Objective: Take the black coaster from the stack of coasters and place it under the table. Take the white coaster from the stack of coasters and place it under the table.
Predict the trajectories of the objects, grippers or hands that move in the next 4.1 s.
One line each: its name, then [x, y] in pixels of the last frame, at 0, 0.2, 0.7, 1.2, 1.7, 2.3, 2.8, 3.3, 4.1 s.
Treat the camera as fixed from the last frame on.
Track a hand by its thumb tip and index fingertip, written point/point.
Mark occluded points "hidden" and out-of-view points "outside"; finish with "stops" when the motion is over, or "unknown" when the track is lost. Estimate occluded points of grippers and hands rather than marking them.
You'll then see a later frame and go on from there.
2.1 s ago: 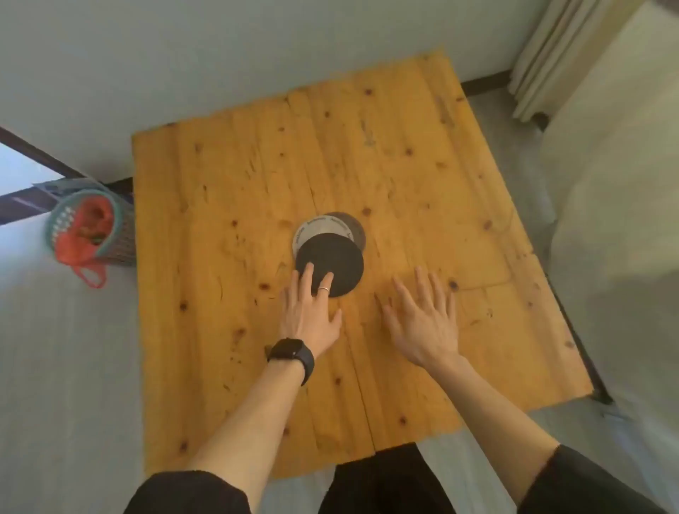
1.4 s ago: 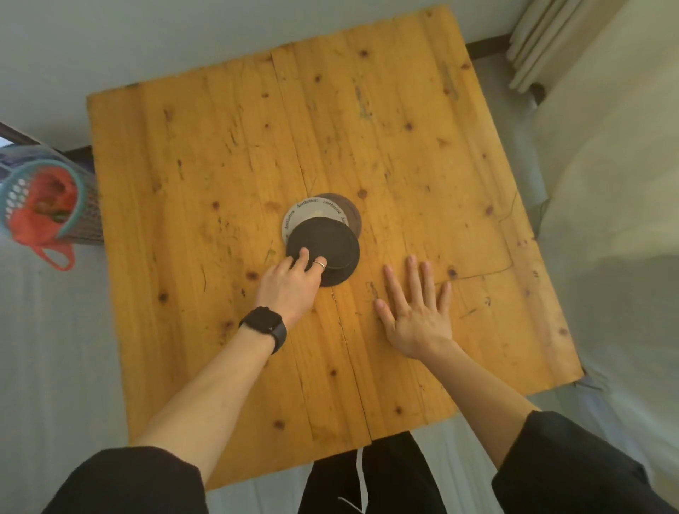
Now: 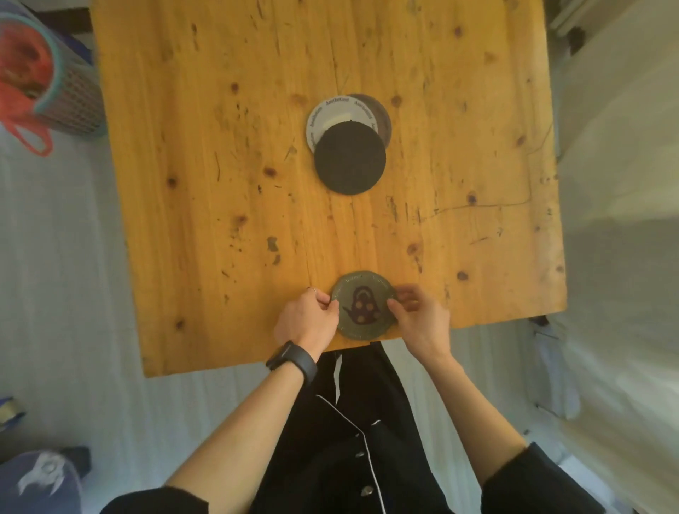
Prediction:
cream mug coaster with black back: [350, 158] [350, 158] [350, 158] [350, 158] [350, 158] [349, 158] [415, 283] [523, 364] outside
left hand: [334, 297]/[328, 303] [334, 298]/[329, 302] [332, 293]/[328, 298] [332, 291]/[328, 294] [330, 226]/[324, 204] [327, 213]/[306, 175] [393, 262]/[391, 266] [510, 327]/[503, 302] outside/[674, 293]
right hand: [391, 300]/[393, 290] [392, 299]/[393, 290] [391, 291]/[394, 282] [389, 292]/[394, 281] [377, 210]/[387, 204] [372, 169]/[381, 174] [429, 321]/[429, 308] [568, 369]/[548, 355] outside

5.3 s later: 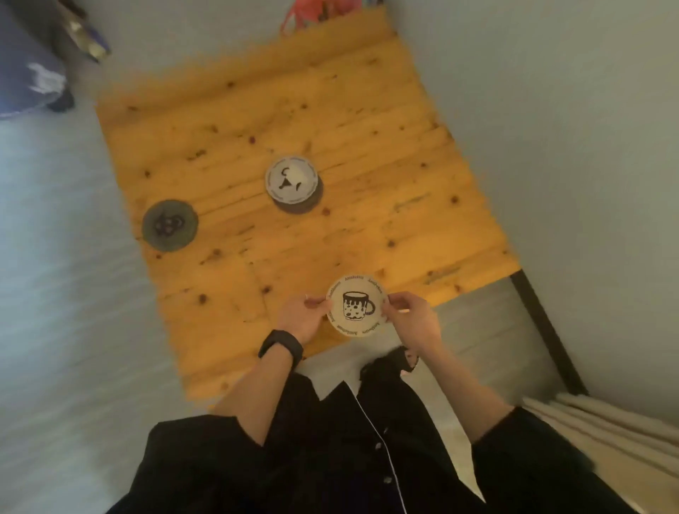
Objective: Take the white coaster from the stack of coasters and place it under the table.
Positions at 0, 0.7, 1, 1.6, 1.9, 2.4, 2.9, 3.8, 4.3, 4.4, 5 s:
white kettle coaster: [292, 180] [292, 180] [292, 180] [292, 180] [292, 180] [292, 180] [285, 179] [430, 281] [532, 294] [560, 291] [645, 222]
left hand: [333, 298]/[326, 302] [330, 300]/[326, 306] [330, 301]/[326, 308] [328, 303]/[325, 303] [320, 290]/[318, 281] [290, 221]/[264, 203] [290, 220]/[264, 203] [405, 284]/[394, 272] [509, 274]/[497, 273] [536, 272]/[526, 271] [619, 225]/[605, 218]
right hand: [383, 299]/[385, 299] [374, 286]/[376, 284] [374, 289]/[376, 285] [375, 288]/[370, 283] [366, 276]/[364, 274] [303, 180]/[325, 169] [300, 176]/[306, 165] [452, 273]/[458, 267] [554, 304]/[566, 301] [580, 301]/[593, 297] [667, 220]/[667, 213]

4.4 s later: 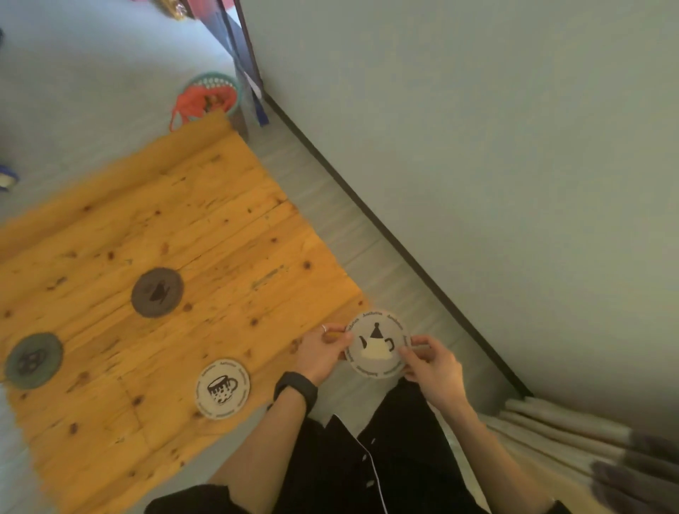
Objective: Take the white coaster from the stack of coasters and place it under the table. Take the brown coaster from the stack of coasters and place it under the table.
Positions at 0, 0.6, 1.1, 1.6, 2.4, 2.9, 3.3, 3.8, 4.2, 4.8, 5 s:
white kettle coaster: [377, 344] [447, 257] [370, 197] [277, 189] [254, 217] stops
brown coffee cup coaster: [157, 293] [157, 293] [157, 293] [157, 293] [157, 293] [157, 293] [157, 293] [157, 293] [157, 293] [158, 291] [147, 261]
left hand: [352, 332]/[348, 331] [427, 265]/[417, 260] [356, 211]/[347, 211] [272, 205]/[269, 214] [261, 232]/[267, 234] [263, 231]/[268, 235] [263, 228]/[269, 233] [264, 230]/[263, 238] [202, 275]/[189, 303] [197, 283]/[183, 314] [204, 284]/[186, 312]
right hand: [398, 348]/[406, 343] [466, 250]/[467, 243] [386, 185]/[382, 175] [281, 173]/[274, 168] [245, 204]/[241, 203] [248, 206]/[244, 202] [251, 206]/[247, 201] [249, 202]/[239, 211] [180, 253]/[169, 254] [162, 283]/[146, 273] [150, 254]/[142, 250]

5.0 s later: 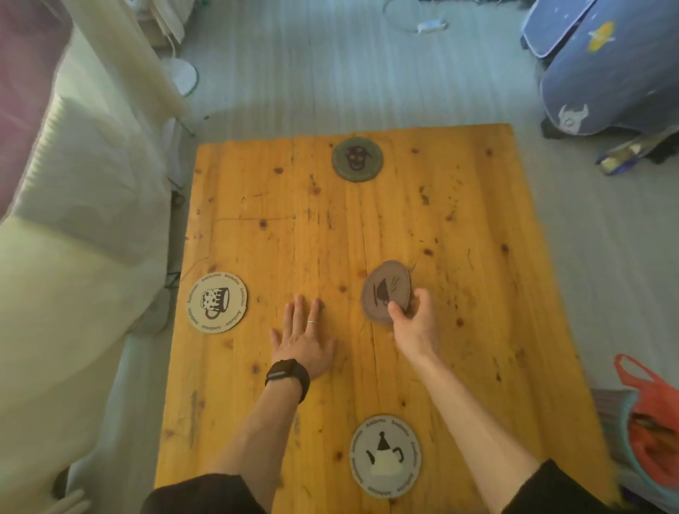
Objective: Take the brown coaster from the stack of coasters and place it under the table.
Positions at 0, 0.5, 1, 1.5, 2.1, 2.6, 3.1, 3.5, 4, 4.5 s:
brown coffee cup coaster: [386, 293] [552, 477] outside outside [627, 249] [540, 269] [511, 281] [512, 282] stops
left hand: [333, 335]/[314, 300] [516, 430]/[501, 426] outside outside [612, 269]/[600, 274] [552, 298]/[542, 304] [519, 309]/[515, 311] [521, 308]/[499, 312] [525, 306]/[502, 311] [531, 306]/[505, 309]
right hand: [392, 301]/[404, 293] [581, 481]/[581, 467] outside outside [639, 233]/[641, 224] [535, 242]/[525, 242] [505, 257]/[494, 257] [507, 258]/[495, 257] [512, 257]/[497, 254] [523, 256]/[502, 260]

